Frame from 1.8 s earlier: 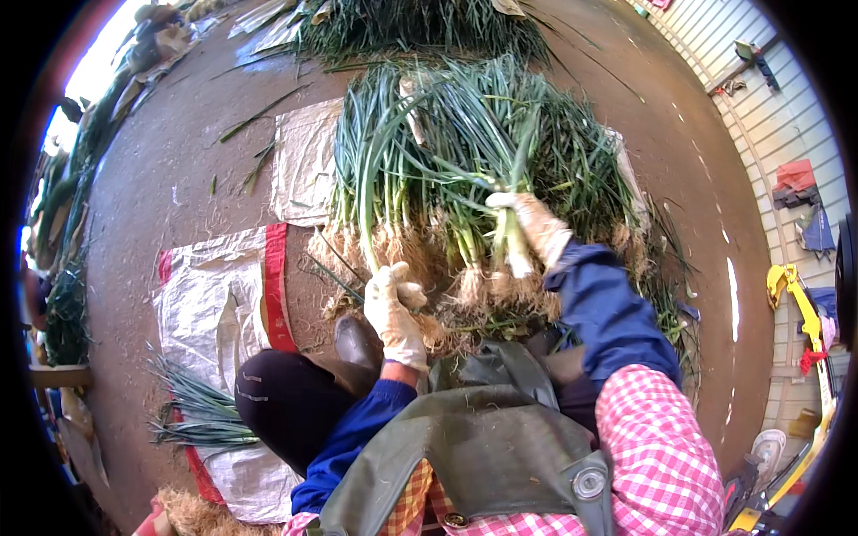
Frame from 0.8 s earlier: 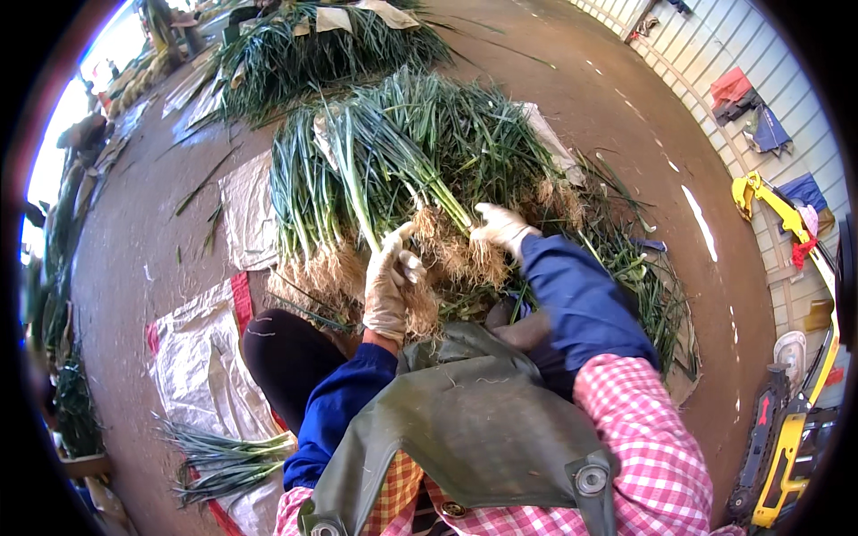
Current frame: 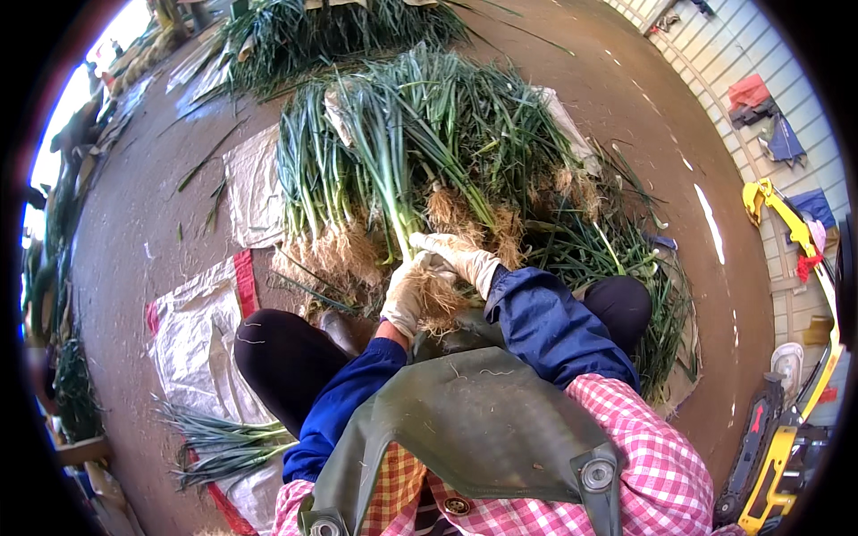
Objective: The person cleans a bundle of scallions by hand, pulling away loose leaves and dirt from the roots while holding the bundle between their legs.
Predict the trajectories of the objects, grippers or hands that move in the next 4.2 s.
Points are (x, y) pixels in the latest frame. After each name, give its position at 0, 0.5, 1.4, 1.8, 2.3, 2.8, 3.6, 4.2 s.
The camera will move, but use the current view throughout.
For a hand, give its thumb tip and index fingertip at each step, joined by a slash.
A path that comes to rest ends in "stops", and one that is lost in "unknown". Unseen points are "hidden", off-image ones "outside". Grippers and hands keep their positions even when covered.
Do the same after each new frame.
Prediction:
left hand: (426, 251)/(437, 253) (424, 257)/(429, 253) (423, 253)/(436, 249) (407, 247)/(420, 244) (416, 264)/(421, 256) (415, 261)/(423, 257) (418, 256)/(426, 255) (405, 251)/(417, 249)
right hand: (421, 238)/(417, 247) (415, 239)/(411, 246) (418, 213)/(424, 218) (452, 215)/(451, 232) (456, 244)/(469, 242) (430, 241)/(435, 247) (426, 180)/(432, 182) (431, 250)/(433, 264)

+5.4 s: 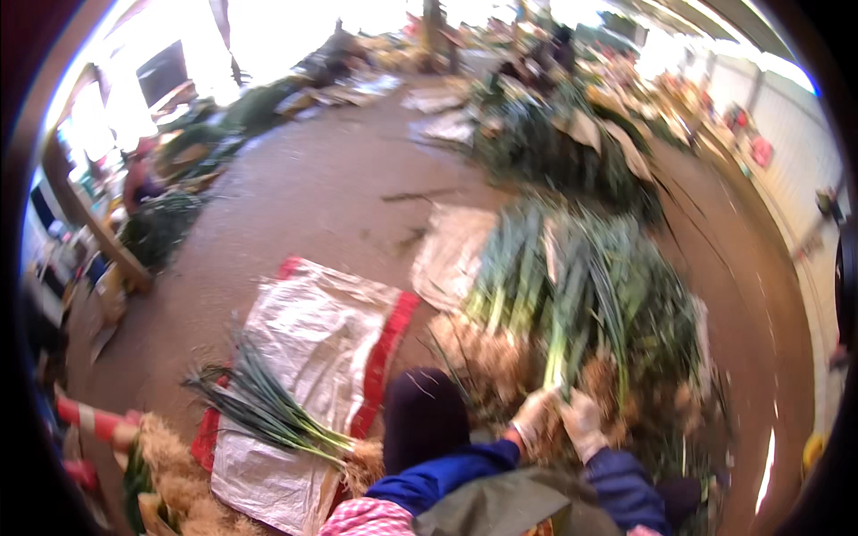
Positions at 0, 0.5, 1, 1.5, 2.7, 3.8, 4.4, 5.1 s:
bundle of scallions: (560, 342) (538, 346) (540, 358) (539, 356) (539, 362) (531, 359) (528, 363) (533, 351)
right hand: (544, 396)/(553, 392) (711, 444)/(709, 444) (584, 379)/(578, 385) (565, 382)/(556, 388) (589, 372)/(579, 369) (545, 376)/(535, 376) (581, 381)/(570, 385) (543, 371)/(543, 367)

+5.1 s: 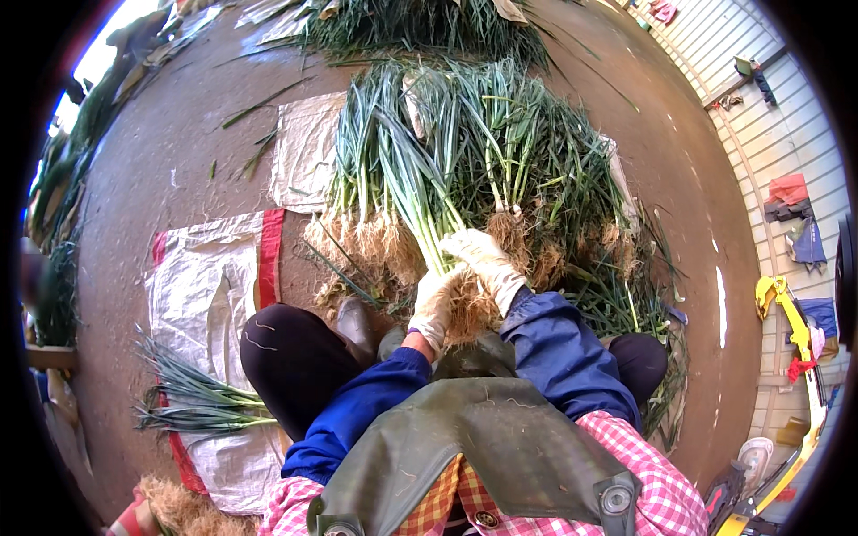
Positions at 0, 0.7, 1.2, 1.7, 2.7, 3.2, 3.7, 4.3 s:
bundle of scallions: (426, 221) (428, 234) (434, 234) (433, 231) (417, 237) (409, 238) (408, 235) (419, 234)
small clump of scallions: hidden (483, 199) (487, 214) (679, 241) hidden hidden hidden hidden
left hand: (458, 269)/(457, 261) (460, 272)/(465, 269) (470, 286)/(474, 280) (468, 275)/(471, 272) (458, 278)/(462, 281) (448, 282)/(451, 286) (449, 274)/(452, 273) (443, 260)/(466, 274)
right hand: (446, 242)/(444, 236) (491, 243)/(479, 245) (499, 250)/(487, 266) (693, 298)/(682, 309) (438, 204)/(432, 218) (414, 190)/(420, 191) (421, 246)/(419, 251) (451, 289)/(450, 281)

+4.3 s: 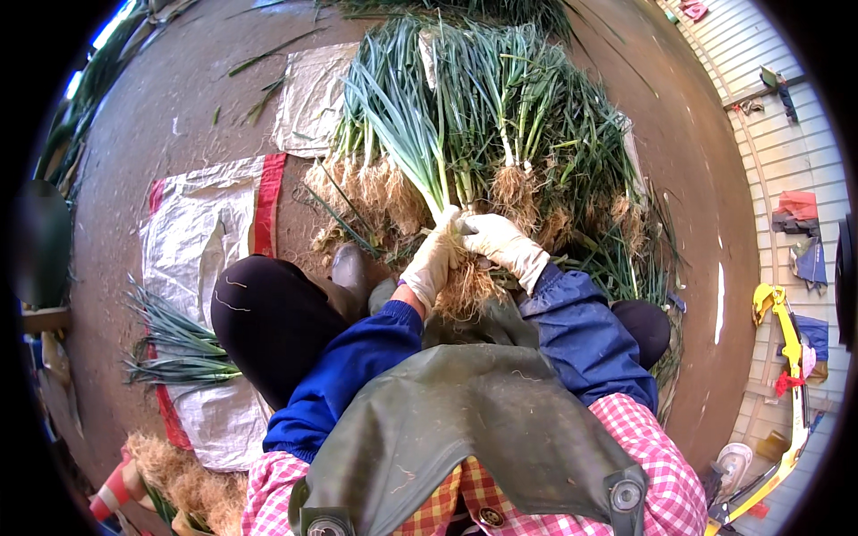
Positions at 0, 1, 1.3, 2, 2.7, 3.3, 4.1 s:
bundle of scallions: (429, 181) (406, 192) (427, 201) (436, 191) (431, 199) (431, 194) (428, 189)
single scallion with roots: hidden hidden hidden (548, 151) (557, 166) stops
left hand: (452, 209)/(475, 226) (452, 218)/(462, 213) (466, 226)/(472, 230) (462, 226)/(475, 229) (467, 232)/(478, 235) (476, 232)/(478, 230) (470, 229)/(473, 226)
right hand: (458, 240)/(457, 232) (497, 193)/(494, 192) (466, 253)/(467, 255) (532, 187)/(530, 197) (485, 183)/(475, 189) (491, 149)/(491, 156) (486, 156)/(487, 163)

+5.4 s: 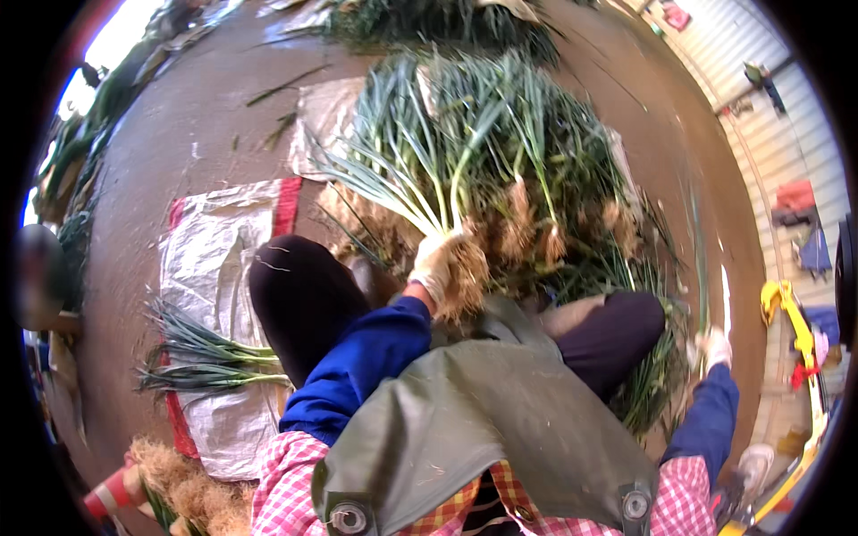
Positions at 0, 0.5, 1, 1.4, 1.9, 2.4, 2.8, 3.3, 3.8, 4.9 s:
bundle of scallions: (432, 208) (427, 214) (416, 218) (421, 218) (414, 225) (426, 228) (433, 201) (424, 215) stops
single scallion with roots: (543, 181) (543, 181) (543, 181) (543, 181) (543, 181) (543, 181) (530, 174) (483, 182) (479, 186) (487, 178)
left hand: (471, 235)/(473, 239) (457, 240)/(464, 245) (447, 244)/(452, 249) (451, 244)/(460, 244) (451, 246)/(453, 255) (464, 259)/(470, 256) (465, 238)/(476, 230) (449, 249)/(454, 253) stops
right hand: (700, 336)/(709, 337) (455, 220)/(450, 232) (444, 210)/(432, 218) (452, 212)/(435, 218) (450, 234)/(445, 241) (503, 203)/(500, 210) (533, 216)/(537, 222) (461, 228)/(456, 230) (464, 216)/(467, 213) (468, 216)/(462, 224)

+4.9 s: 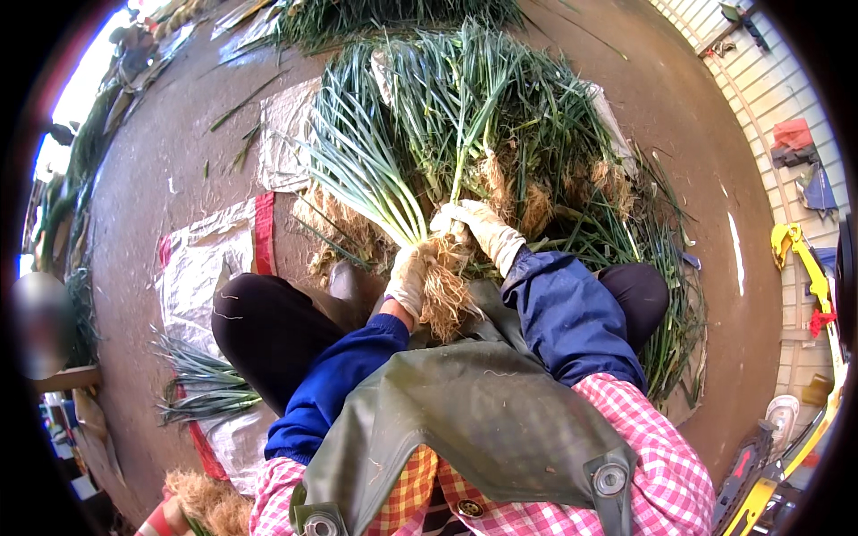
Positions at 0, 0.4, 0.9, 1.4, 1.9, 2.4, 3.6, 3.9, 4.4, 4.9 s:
bundle of scallions: (397, 212) (411, 213) (420, 214) (418, 213) (411, 206) (407, 199) (404, 203) (400, 200) stops
long green scallion leaf: hidden hidden hidden hidden (449, 161) (401, 231) hidden hidden hidden hidden
left hand: (432, 244)/(442, 242) (447, 245)/(449, 244) (454, 260)/(469, 253) (453, 249)/(468, 245) (445, 237)/(455, 235) (431, 233)/(447, 232) (438, 236)/(443, 231) (436, 233)/(440, 225) (431, 227)/(442, 222) (429, 232)/(434, 231)
right hand: (447, 204)/(442, 214) (440, 219)/(444, 226) (472, 159)/(442, 163) (461, 176)/(461, 177) (451, 210)/(446, 209) (487, 261)/(479, 263) (447, 219)/(437, 230) (471, 249)/(483, 239) (428, 186)/(427, 198) (467, 283)/(472, 277)

